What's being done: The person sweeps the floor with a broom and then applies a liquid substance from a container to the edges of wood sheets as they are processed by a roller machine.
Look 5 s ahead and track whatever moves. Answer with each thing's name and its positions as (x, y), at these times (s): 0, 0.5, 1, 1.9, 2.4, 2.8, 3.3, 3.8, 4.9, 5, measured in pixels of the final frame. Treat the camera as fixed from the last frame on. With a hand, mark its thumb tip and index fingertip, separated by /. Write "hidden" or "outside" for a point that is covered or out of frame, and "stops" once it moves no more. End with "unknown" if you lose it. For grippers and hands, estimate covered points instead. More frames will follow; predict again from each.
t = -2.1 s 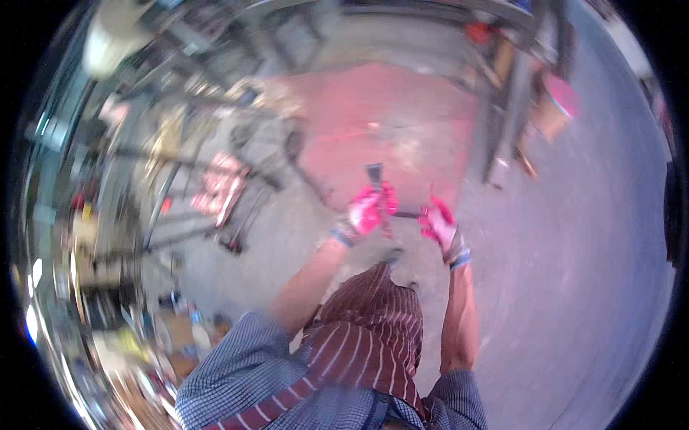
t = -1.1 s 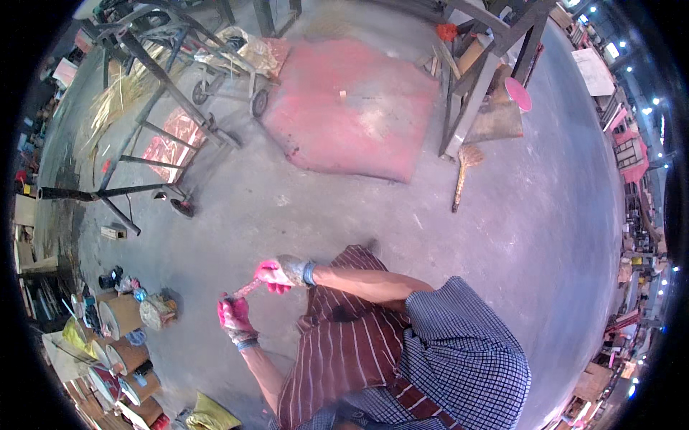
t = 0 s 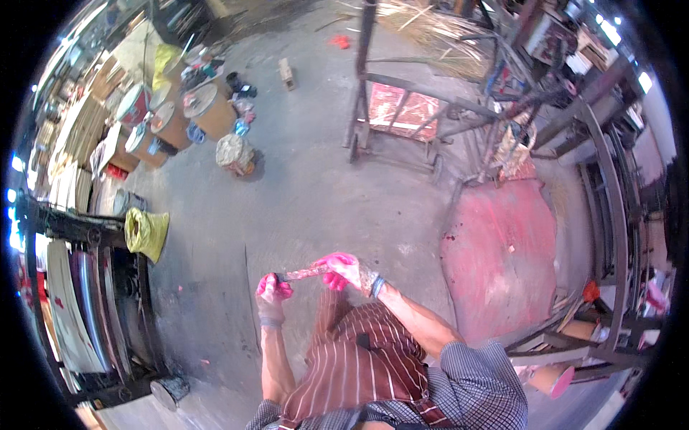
pink-stained metal scraper: (298, 274) (242, 247) (273, 170) (342, 137) (410, 169) hidden hidden hidden (399, 162) (387, 165)
two-wheeled metal hand cart: (415, 107) (415, 107) (415, 107) (432, 104) (462, 131) (452, 139) (451, 138) (445, 155) (451, 137) (392, 110)
left hand: (272, 276)/(277, 276) (213, 255)/(220, 254) (257, 193)/(264, 188) (332, 150)/(329, 153) (405, 201)/(410, 204) (364, 195)/(372, 196) (373, 185)/(383, 185) (373, 206)/(384, 207) (397, 174)/(394, 176) (386, 181)/(389, 180)
right hand: (330, 260)/(320, 265) (349, 169)/(365, 160) (488, 147)/(507, 150) (566, 82)/(562, 78) (598, 106)/(593, 101) (593, 124)/(592, 119) (599, 102)/(594, 98) (606, 149)/(606, 145) (548, 111)/(547, 99) (502, 117)/(496, 106)

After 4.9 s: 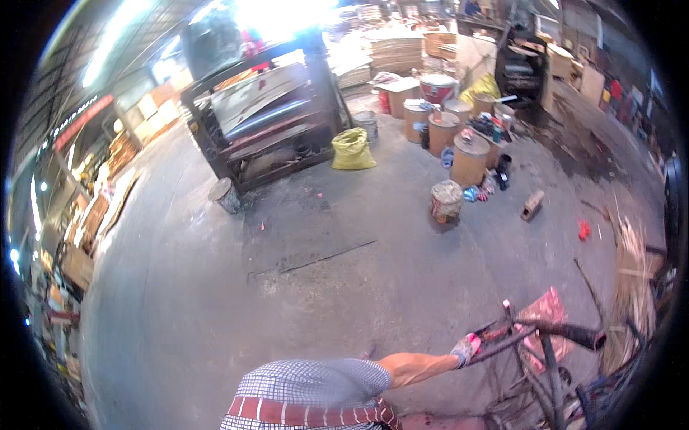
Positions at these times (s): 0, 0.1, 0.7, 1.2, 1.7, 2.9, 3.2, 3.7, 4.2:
pink-stained metal scraper: (492, 334) (484, 325) (468, 270) (432, 192) (436, 141) (471, 136) (471, 136) (471, 136) hidden
two-wheeled metal hand cart: (538, 376) (543, 309) (543, 309) (543, 309) (543, 309) hidden hidden hidden hidden
left hand: (480, 339)/(478, 337) (469, 330)/(472, 334) (463, 261)/(460, 266) (421, 184)/(418, 192) (422, 146)/(426, 152) (418, 188)/(417, 196) (402, 196)/(404, 201) (367, 236)/(371, 241) (373, 221)/(375, 226)

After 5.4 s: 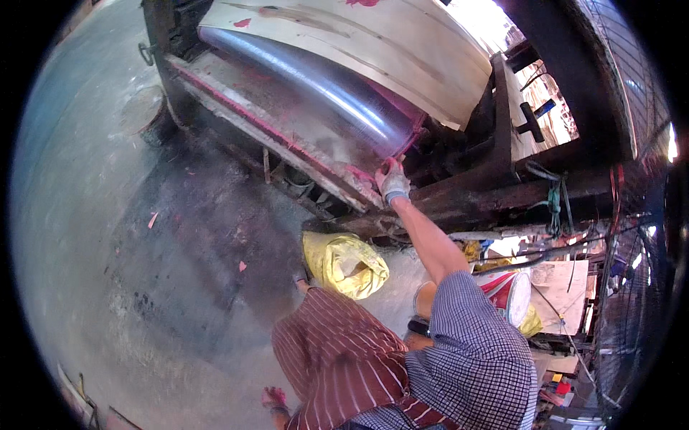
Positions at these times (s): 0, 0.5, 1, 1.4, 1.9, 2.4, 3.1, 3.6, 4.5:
small dark cup of oil: hidden hidden hidden hidden hidden hidden (231, 215) outside outside
left hand: (263, 385)/(268, 385) (253, 360)/(256, 358) (249, 354)/(251, 354) (253, 357)/(254, 355) (254, 353)/(255, 351) (255, 352)/(256, 349) (209, 379)/(207, 368) outside/(184, 422) outside
right hand: (380, 168)/(389, 161) (425, 139)/(430, 132) (438, 126)/(457, 120) (435, 127)/(449, 125) (454, 143)/(456, 142) (429, 132)/(432, 130) (256, 229)/(247, 227) (208, 425)/outside outside

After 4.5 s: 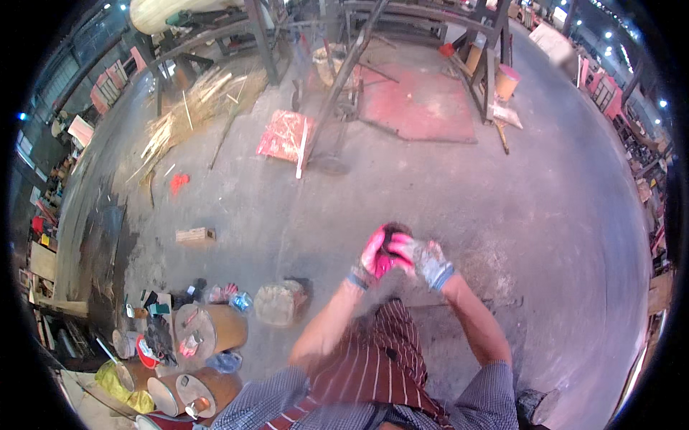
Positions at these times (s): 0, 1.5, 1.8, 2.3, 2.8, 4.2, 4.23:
small dark cup of oil: (394, 239) (341, 66) (337, 59) (352, 42) (363, 43) (349, 42) (349, 42)
left hand: (381, 233)/(403, 229) (330, 61)/(340, 59) (327, 55)/(338, 54) (344, 37)/(357, 38) (357, 34)/(368, 39) (345, 39)/(355, 38) (344, 39)/(354, 38)
right hand: (397, 264)/(392, 247) (348, 69)/(342, 61) (348, 62)/(340, 53) (353, 47)/(351, 41) (383, 34)/(387, 33) (351, 38)/(349, 33) (352, 37)/(350, 32)

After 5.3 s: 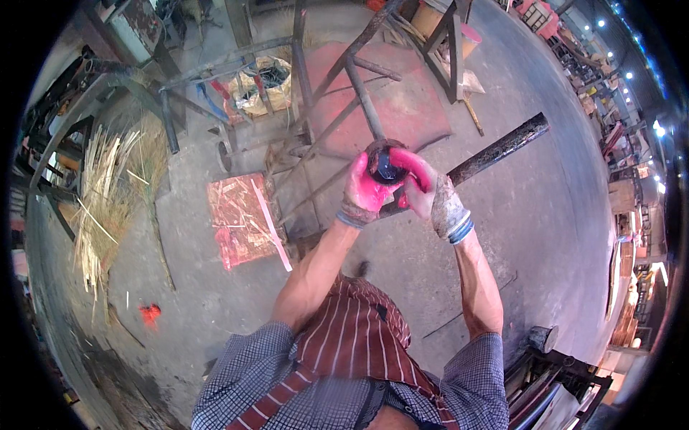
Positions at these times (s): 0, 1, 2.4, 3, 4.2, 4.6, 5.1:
small dark cup of oil: (385, 162) (401, 170) (340, 166) (392, 179) (367, 201) (355, 200) (349, 196)
left hand: (361, 152)/(390, 143) (377, 150)/(396, 151) (319, 151)/(341, 148) (376, 163)/(397, 159) (350, 187)/(368, 179) (340, 187)/(353, 177) (334, 186)/(344, 173)
right hand: (408, 184)/(397, 162) (468, 167)/(487, 165) (532, 96)/(534, 89) (436, 221)/(440, 197) (418, 193)/(429, 186) (425, 187)/(436, 181) (437, 185)/(438, 184)

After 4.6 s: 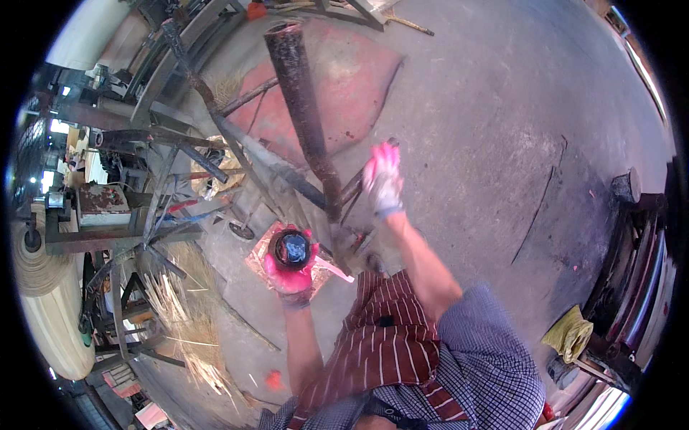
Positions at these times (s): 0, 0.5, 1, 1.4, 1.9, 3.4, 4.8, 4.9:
small dark cup of oil: (292, 248) (280, 253) (272, 261) (269, 262) (279, 261) (313, 233) (387, 186) (400, 168)
left hand: (265, 254)/(278, 228) (254, 263)/(266, 234) (248, 266)/(260, 240) (245, 272)/(256, 244) (252, 272)/(262, 246) (290, 237)/(300, 215) (359, 190)/(370, 168) (375, 171)/(380, 148)
right hand: (369, 165)/(376, 149) (388, 145)/(393, 140) (378, 147)/(381, 157) (383, 127)/(383, 130) (386, 128)/(388, 129) (378, 152)/(376, 142) (450, 137)/(434, 136) (467, 135)/(447, 133)

